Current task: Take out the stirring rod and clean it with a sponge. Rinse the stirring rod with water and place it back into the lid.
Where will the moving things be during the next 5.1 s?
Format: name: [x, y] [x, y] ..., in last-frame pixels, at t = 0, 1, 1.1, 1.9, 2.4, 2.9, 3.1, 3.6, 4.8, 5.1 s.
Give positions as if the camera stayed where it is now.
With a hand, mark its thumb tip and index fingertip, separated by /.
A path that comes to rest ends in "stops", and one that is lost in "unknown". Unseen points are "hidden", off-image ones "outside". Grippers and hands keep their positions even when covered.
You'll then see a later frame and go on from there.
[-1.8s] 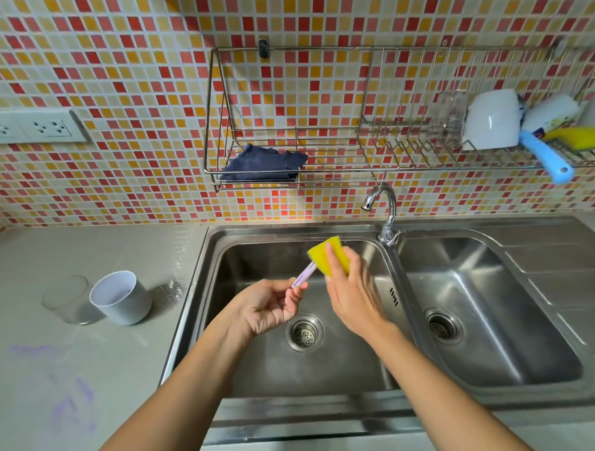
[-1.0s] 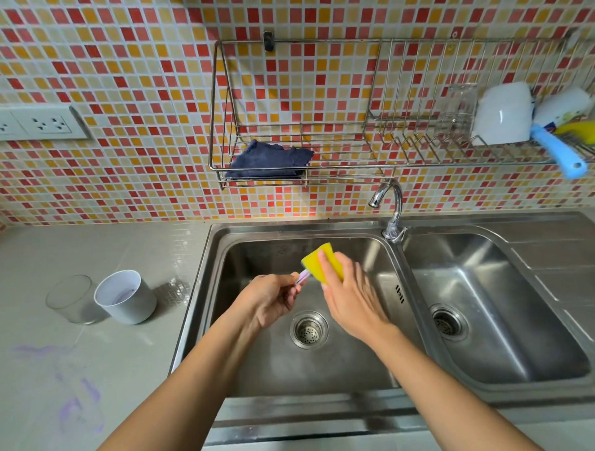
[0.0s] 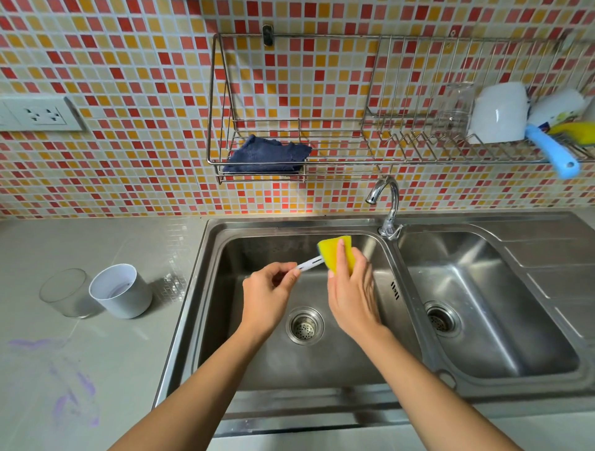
white stirring rod: [308, 265] [303, 271] [314, 265] [314, 264] [310, 263] [330, 248] [348, 242] [360, 240] stops
yellow sponge: [337, 254] [321, 263] [345, 252] [384, 254] [380, 251] [381, 256] [373, 237] [381, 235] [382, 251] [384, 239]
chrome faucet handle: [393, 232] [393, 232] [393, 232] [393, 232] [391, 221] [399, 215] stops
left hand: [297, 268]/[297, 263] [298, 270]/[307, 275] [301, 272]/[310, 278] [300, 272]/[307, 274] [298, 271]/[305, 274] [320, 255]/[325, 258] [339, 247]/[344, 248] [352, 242]/[359, 242] [359, 228]/[358, 234] [355, 236]/[355, 232]
right hand: [325, 278]/[333, 245] [328, 276]/[336, 243] [332, 270]/[344, 239] [379, 265]/[395, 236] [380, 262]/[388, 225] [374, 266]/[391, 239] [370, 246]/[376, 225] [373, 243]/[379, 223] [379, 257]/[388, 236] [380, 245]/[391, 224]

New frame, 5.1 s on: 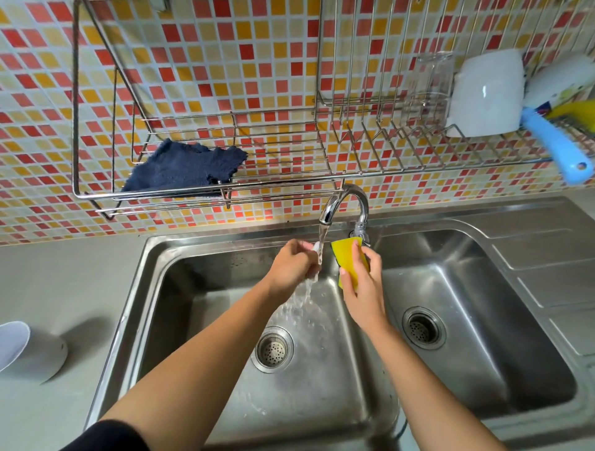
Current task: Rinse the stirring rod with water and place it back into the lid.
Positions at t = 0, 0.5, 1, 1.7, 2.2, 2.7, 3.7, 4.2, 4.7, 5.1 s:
white stirring rod: [317, 259] [313, 259] [320, 259] [324, 259] [317, 262] [303, 264] [257, 288] [227, 280] [206, 281] [209, 285]
yellow sponge: [350, 259] [333, 255] [341, 254] [345, 258] [339, 258] [354, 249] [314, 275] [286, 221] [267, 157] [264, 155]
left hand: [314, 258]/[314, 253] [307, 256]/[314, 258] [315, 263]/[320, 256] [315, 262]/[320, 259] [315, 270]/[318, 266] [305, 266]/[300, 260] [263, 292]/[252, 275] [235, 286]/[223, 260] [214, 291]/[211, 254] [213, 281]/[209, 256]
right hand: [344, 267]/[358, 240] [335, 266]/[344, 238] [336, 262]/[344, 236] [334, 269]/[345, 239] [331, 268]/[349, 234] [353, 253]/[363, 227] [314, 267]/[317, 278] [276, 213]/[272, 181] [251, 145]/[264, 129] [240, 139]/[240, 141]

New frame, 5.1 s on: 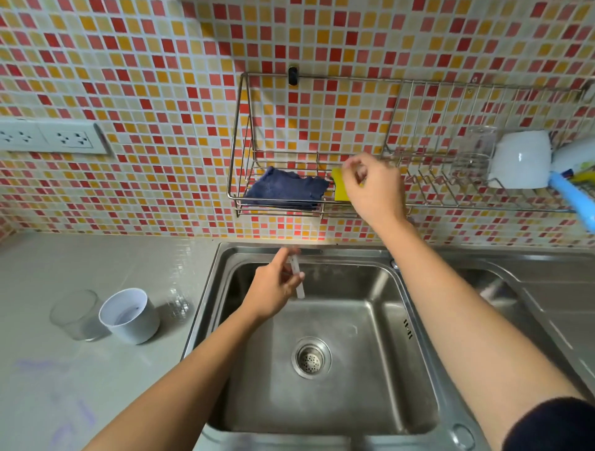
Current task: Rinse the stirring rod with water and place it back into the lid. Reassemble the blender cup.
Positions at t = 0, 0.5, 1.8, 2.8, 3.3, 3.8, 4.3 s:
white stirring rod: [297, 277] [262, 307] [124, 310] [143, 295] [127, 307] hidden hidden
white blender lid: [130, 316] [130, 316] [140, 319] [149, 305] [164, 306] [119, 297] [125, 305]
clear blender cup: [79, 315] [79, 315] [79, 315] [100, 310] [138, 315] [131, 328] [134, 332]
left hand: [302, 274]/[299, 255] [263, 298]/[259, 288] [122, 299]/[129, 299] [98, 329]/[106, 283] [131, 337]/[134, 295] [126, 336]/[130, 304] [125, 343]/[133, 304]
right hand: [348, 173]/[345, 174] [289, 346]/[301, 321] [113, 339]/[146, 297] [124, 335]/[160, 298] [153, 330]/[162, 281] [82, 300]/[113, 267] [99, 312]/[127, 275]

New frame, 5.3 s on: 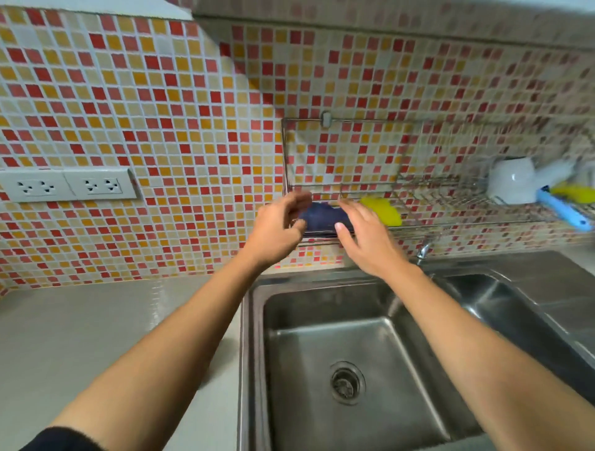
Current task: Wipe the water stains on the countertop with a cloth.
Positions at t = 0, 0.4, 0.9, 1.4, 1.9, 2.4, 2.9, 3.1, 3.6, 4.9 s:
dark blue cloth: [323, 219] [336, 217] [333, 218] [296, 156] [36, 362] outside [33, 442] outside outside [90, 400]
left hand: [302, 219]/[308, 192] [313, 209]/[304, 208] [330, 198]/[319, 201] [285, 126]/[289, 128] [37, 322]/[57, 321] outside [58, 424]/[61, 397] outside/[88, 428] outside [112, 389]/[122, 369]
right hand: [338, 222]/[340, 199] [367, 220]/[374, 200] [367, 221]/[374, 207] [340, 242]/[341, 212] [211, 430]/[223, 384] [206, 446]/[228, 402] [209, 441]/[228, 399] [209, 442]/[228, 399] [211, 439]/[229, 400] [209, 431]/[226, 394]

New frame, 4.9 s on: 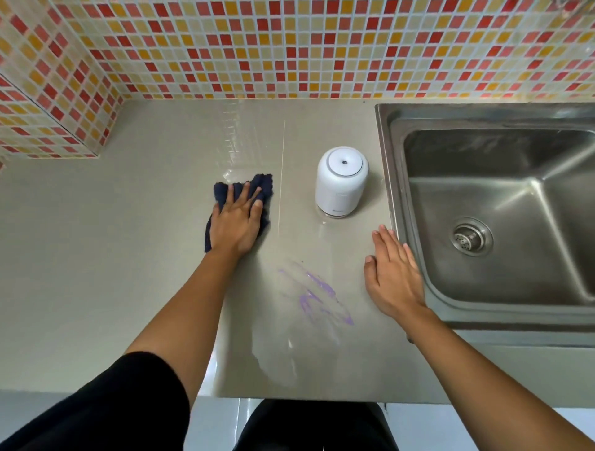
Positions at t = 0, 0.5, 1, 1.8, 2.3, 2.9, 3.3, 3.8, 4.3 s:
white blender lid: [341, 180] [342, 180] [395, 133] [413, 131] [421, 116] [325, 160] stops
dark blue cloth: [239, 212] [223, 176] [239, 161] [322, 154] [324, 174] [201, 256] [187, 234] [137, 302] [246, 286]
left hand: [261, 204]/[262, 189] [241, 165]/[240, 155] [267, 152]/[266, 142] [341, 161]/[345, 151] [347, 176]/[350, 166] [221, 258]/[227, 240] [206, 225]/[207, 210] [175, 287]/[164, 266] [250, 268]/[247, 252]
right hand: [370, 254]/[377, 226] [322, 216]/[351, 172] [367, 170]/[402, 126] [383, 169]/[418, 126] [390, 155]/[430, 108] [308, 194]/[331, 158] [309, 204]/[344, 160] [371, 273]/[387, 243] [377, 271]/[386, 241]

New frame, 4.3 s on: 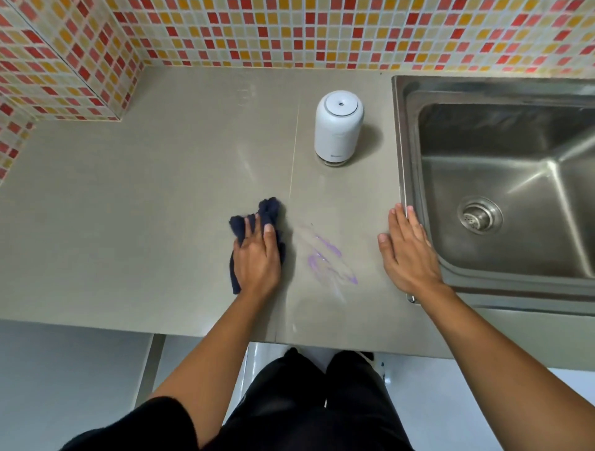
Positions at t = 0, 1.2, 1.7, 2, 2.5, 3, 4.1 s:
dark blue cloth: [258, 244] [302, 294] [318, 314] [335, 288] [307, 288] [321, 291] [308, 307]
left hand: [262, 225]/[259, 213] [324, 305]/[331, 284] [334, 320]/[342, 295] [363, 300]/[367, 281] [336, 308]/[342, 288] [346, 307]/[354, 287] [321, 329]/[331, 307]
right hand: [383, 234]/[394, 209] [398, 228]/[397, 206] [399, 228]/[396, 207] [401, 229]/[397, 208] [401, 241]/[398, 218] [399, 241]/[397, 218] [391, 247]/[397, 218]

